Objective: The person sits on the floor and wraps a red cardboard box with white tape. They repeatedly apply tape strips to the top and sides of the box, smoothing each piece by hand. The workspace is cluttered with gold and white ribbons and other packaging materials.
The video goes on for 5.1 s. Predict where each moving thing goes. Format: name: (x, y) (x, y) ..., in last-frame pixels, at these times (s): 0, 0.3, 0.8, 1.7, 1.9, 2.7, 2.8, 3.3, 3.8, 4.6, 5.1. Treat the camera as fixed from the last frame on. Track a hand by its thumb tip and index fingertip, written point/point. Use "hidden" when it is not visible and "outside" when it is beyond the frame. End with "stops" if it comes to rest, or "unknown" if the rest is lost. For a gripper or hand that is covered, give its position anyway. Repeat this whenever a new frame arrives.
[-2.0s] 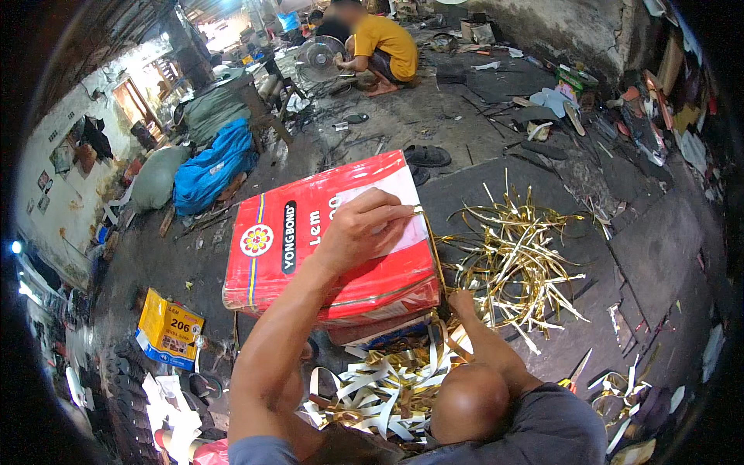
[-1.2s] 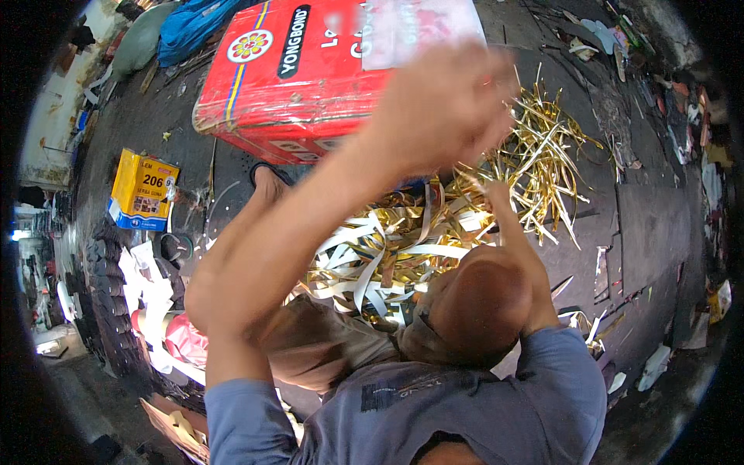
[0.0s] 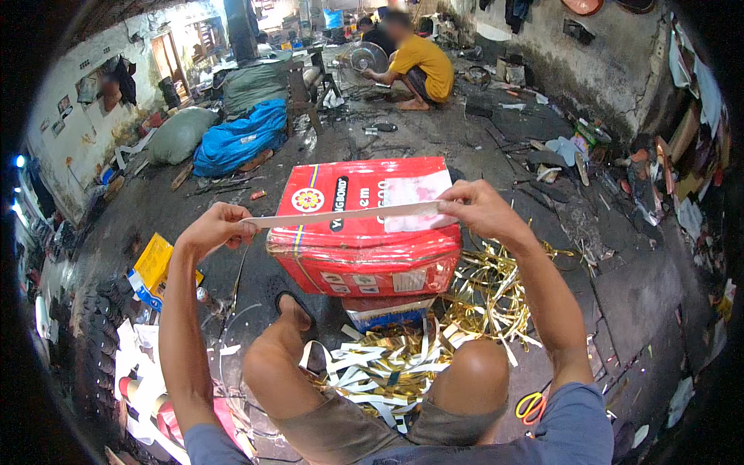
gold and white strip: (346, 215) (351, 219) (367, 211) (365, 210) (366, 204) (380, 208) (380, 208) (367, 219) (443, 214) (454, 269) (447, 270)
left hand: (259, 246)/(262, 233) (398, 204)/(395, 175) (434, 214)/(432, 208) (432, 209)/(430, 207) (438, 209)/(436, 208) (452, 204)/(453, 206) (451, 204)/(452, 206) (445, 207)/(447, 206) (445, 206)/(447, 204) (460, 203)/(462, 203) (444, 209)/(453, 204)
right hand: (440, 212)/(435, 211) (439, 211)/(442, 200) (446, 215)/(449, 208) (444, 205)/(447, 205) (448, 200)/(462, 205) (474, 179)/(462, 204) (461, 173)/(462, 195) (452, 221)/(450, 229) (439, 260)/(439, 262) (451, 294)/(453, 299) (446, 305)/(447, 309)

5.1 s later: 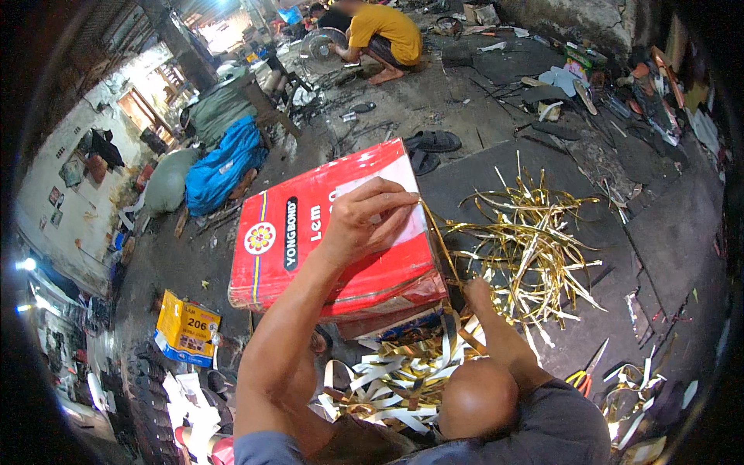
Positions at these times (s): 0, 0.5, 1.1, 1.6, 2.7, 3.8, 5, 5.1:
gold and white strip: (448, 258) (460, 261) (502, 291) hidden hidden hidden hidden hidden
gold and white strip: hidden hidden hidden (438, 334) (426, 381) (300, 275) (310, 241) (312, 241)
left hand: (405, 209)/(413, 199) (403, 215)/(413, 201) (475, 326)/(466, 319) (434, 327)/(435, 333) (407, 345)/(410, 331) (252, 295)/(256, 290) (396, 225)/(394, 218) (396, 226)/(393, 220)
right hand: (464, 286)/(467, 289) (482, 282)/(486, 285) (529, 254)/(524, 259) (537, 290)/(532, 286) (397, 330)/(419, 335) (392, 250)/(402, 237) (408, 226)/(410, 213) (408, 228)/(409, 215)

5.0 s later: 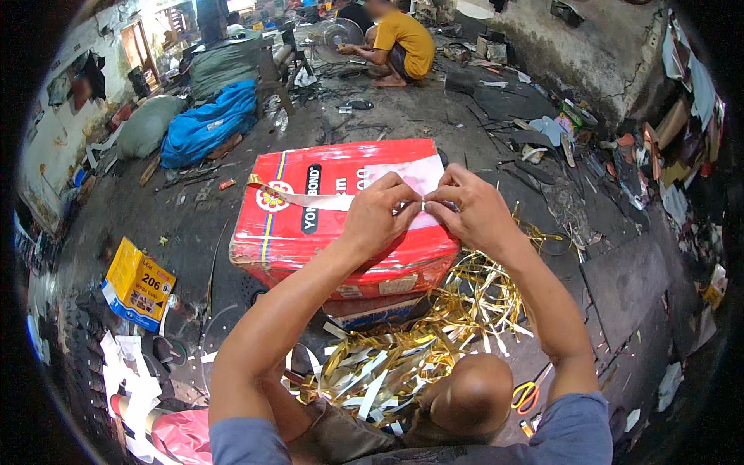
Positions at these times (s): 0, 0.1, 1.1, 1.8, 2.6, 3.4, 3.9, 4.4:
gold and white strip: (331, 202) (333, 203) (325, 195) (343, 204) (337, 209) (420, 196) (428, 237) (425, 254)
left hand: (419, 206)/(417, 200) (418, 207)/(415, 202) (416, 193)/(414, 188) (437, 192)/(436, 192) (432, 192)/(433, 191) (430, 190)/(432, 190) (427, 189)/(429, 189) (423, 191)/(429, 191)
right hand: (432, 208)/(433, 199) (431, 210)/(432, 200) (431, 189)/(445, 187) (452, 182)/(456, 201) (440, 172)/(438, 188) (432, 230)/(430, 241) (427, 260)/(426, 263) (427, 283)/(429, 287)

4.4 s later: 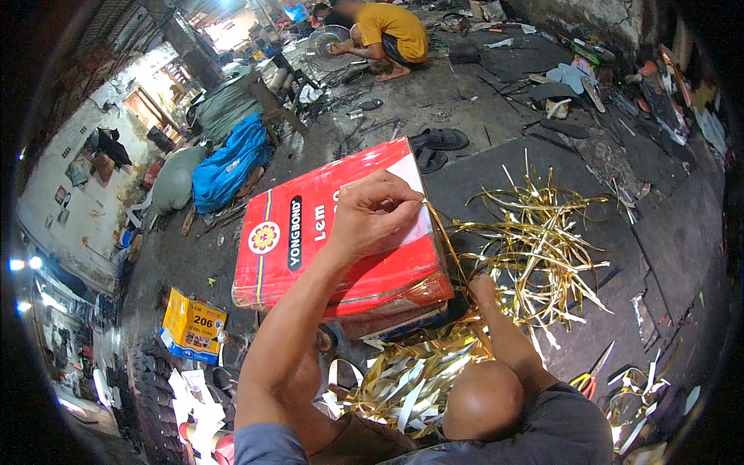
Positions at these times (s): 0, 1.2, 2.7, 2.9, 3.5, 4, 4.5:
gold and white strip: (453, 256) (553, 259) hidden hidden hidden hidden hidden
gold and white strip: hidden hidden (317, 247) (279, 257) (288, 251) (290, 246) (313, 245)
left hand: (407, 204)/(413, 202) (454, 349)/(445, 340) (284, 211)/(264, 175) (396, 219)/(387, 194) (409, 223)/(404, 213) (409, 211)/(407, 208) (416, 202)/(413, 202)
right hand: (470, 281)/(474, 284) (570, 262)/(569, 265) (395, 212)/(402, 189) (401, 214)/(409, 185) (422, 218)/(420, 203) (425, 203)/(428, 181) (425, 181)/(441, 199)

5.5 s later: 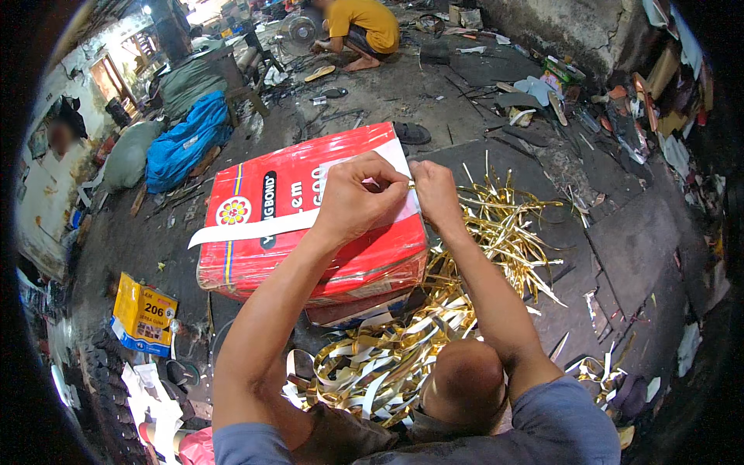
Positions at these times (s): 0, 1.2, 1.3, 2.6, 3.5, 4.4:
gold and white strip: (302, 220) (409, 246) (409, 246) (461, 260) hidden hidden
gold and white strip: hidden hidden hidden hidden (386, 359) (364, 350)
left hand: (401, 184)/(400, 187) (391, 191)/(394, 187) (392, 190)/(395, 187) (437, 267)/(436, 256) (383, 330)/(374, 322) (344, 340)/(346, 317)
right hand: (412, 161)/(413, 177) (416, 269)/(418, 272) (416, 269)/(419, 272) (481, 259)/(480, 267) (394, 344)/(385, 318) (391, 386)/(389, 375)

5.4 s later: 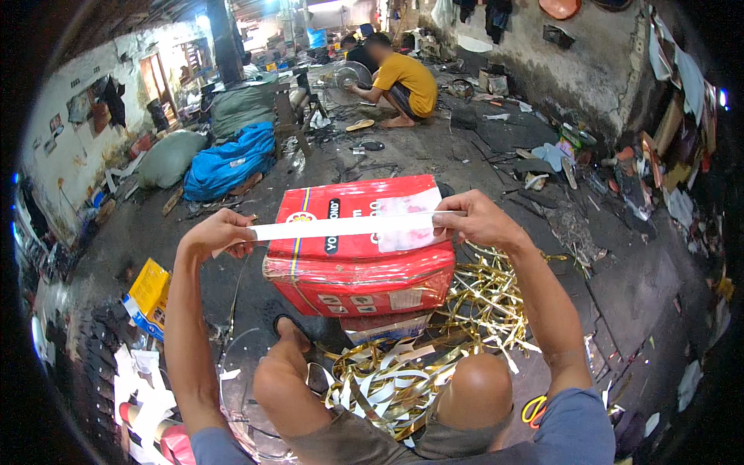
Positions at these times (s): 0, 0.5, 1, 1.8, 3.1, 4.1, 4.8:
gold and white strip: (339, 227) (329, 234) (317, 235) (318, 232) (343, 242) (435, 258) (467, 260)
left hand: (250, 240)/(250, 245) (417, 230)/(414, 212) (421, 231)/(417, 227) (421, 223)/(418, 222) (433, 223)/(432, 224) (431, 222)/(432, 221) (446, 233)/(451, 225)
right hand: (431, 223)/(429, 226) (424, 225)/(431, 213) (434, 234)/(435, 225) (437, 215)/(443, 218) (441, 211)/(439, 223) (428, 290)/(429, 293) (493, 290)/(496, 292)

